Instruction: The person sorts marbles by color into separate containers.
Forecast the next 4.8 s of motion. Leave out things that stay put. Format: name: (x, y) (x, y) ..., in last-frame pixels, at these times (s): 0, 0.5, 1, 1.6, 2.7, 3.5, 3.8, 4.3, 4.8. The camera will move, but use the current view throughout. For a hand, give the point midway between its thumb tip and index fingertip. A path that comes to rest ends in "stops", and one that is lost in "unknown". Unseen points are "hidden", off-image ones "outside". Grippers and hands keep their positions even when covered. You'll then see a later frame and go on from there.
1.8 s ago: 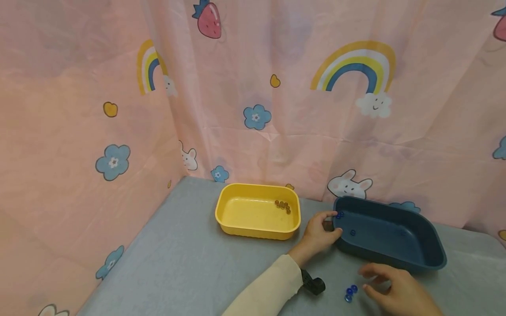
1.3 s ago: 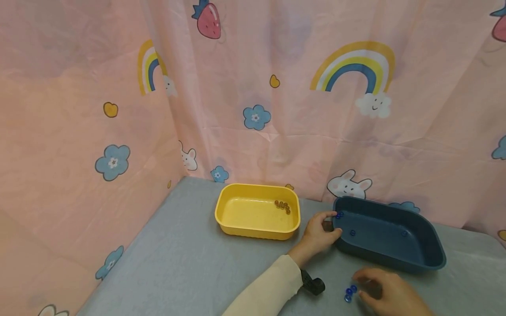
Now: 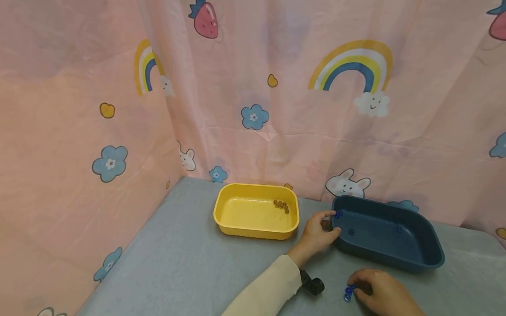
dark blue glass marble: (353, 288) (355, 285) (364, 263) (373, 243) (372, 229) (369, 235) (369, 236) (369, 236) (344, 217)
right hand: (357, 288) (360, 284) (367, 264) (375, 244) (377, 230) (376, 234) (376, 235) (374, 235) (373, 231)

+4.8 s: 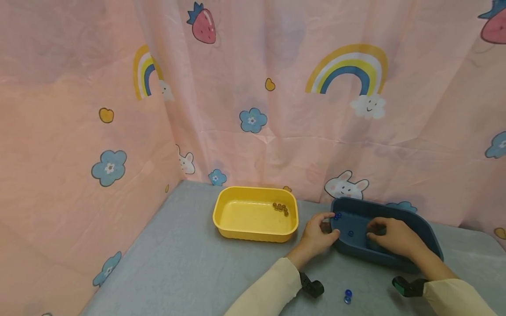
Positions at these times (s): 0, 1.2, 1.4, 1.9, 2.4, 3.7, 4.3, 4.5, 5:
right hand: (372, 232) (377, 236) (378, 242) (368, 261) (361, 274) (354, 295) stops

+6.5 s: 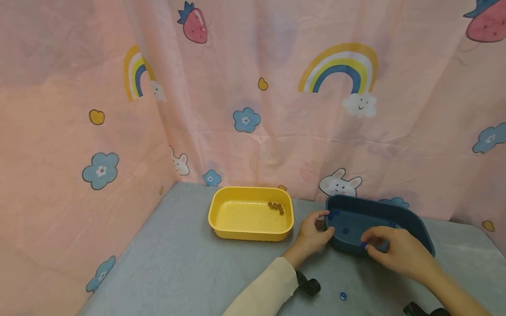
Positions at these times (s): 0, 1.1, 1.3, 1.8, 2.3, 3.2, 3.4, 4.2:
dark blue glass marble: (364, 245) (367, 230) (367, 231) (364, 233) (351, 236) stops
right hand: (369, 244) (371, 231) (372, 231) (371, 233) (369, 228) (373, 232) (374, 235) (362, 260)

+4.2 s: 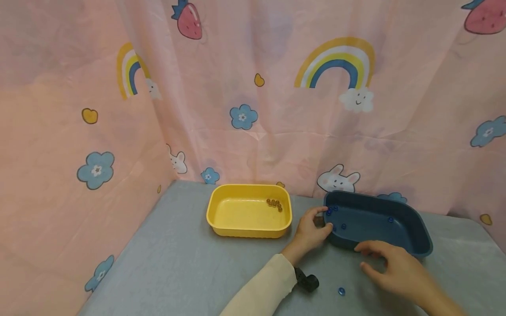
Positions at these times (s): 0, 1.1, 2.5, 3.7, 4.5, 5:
light blue glass marble: (342, 291) (342, 291) (341, 291) (359, 251) (364, 225) (361, 226)
right hand: (360, 256) (343, 286) (344, 292) (361, 250) (367, 225) (365, 227)

